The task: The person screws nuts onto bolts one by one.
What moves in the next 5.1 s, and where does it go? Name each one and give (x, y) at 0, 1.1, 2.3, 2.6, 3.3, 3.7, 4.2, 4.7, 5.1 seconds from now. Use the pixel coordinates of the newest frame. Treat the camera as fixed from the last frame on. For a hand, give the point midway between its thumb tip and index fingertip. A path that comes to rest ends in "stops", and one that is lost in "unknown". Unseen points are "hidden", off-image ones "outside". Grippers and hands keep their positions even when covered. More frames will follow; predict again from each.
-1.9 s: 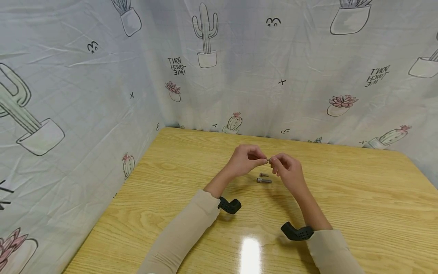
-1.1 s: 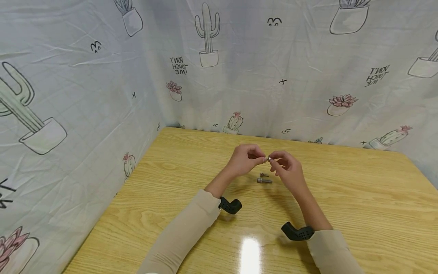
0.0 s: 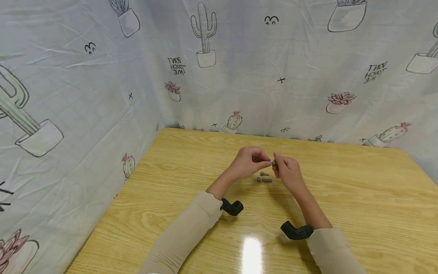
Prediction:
small silver bolt: (272, 162) (270, 160) (267, 159) (268, 161) (265, 158) (263, 157) (267, 159) (267, 159) (263, 155)
small metal nut: (274, 163) (271, 160) (268, 158) (269, 161) (267, 158) (265, 157) (268, 159) (269, 159) (265, 155)
left hand: (269, 164) (268, 162) (264, 160) (265, 163) (264, 160) (262, 159) (265, 161) (266, 161) (262, 157)
right hand: (274, 163) (271, 161) (267, 159) (268, 162) (268, 155) (264, 158) (269, 162) (271, 159) (263, 154)

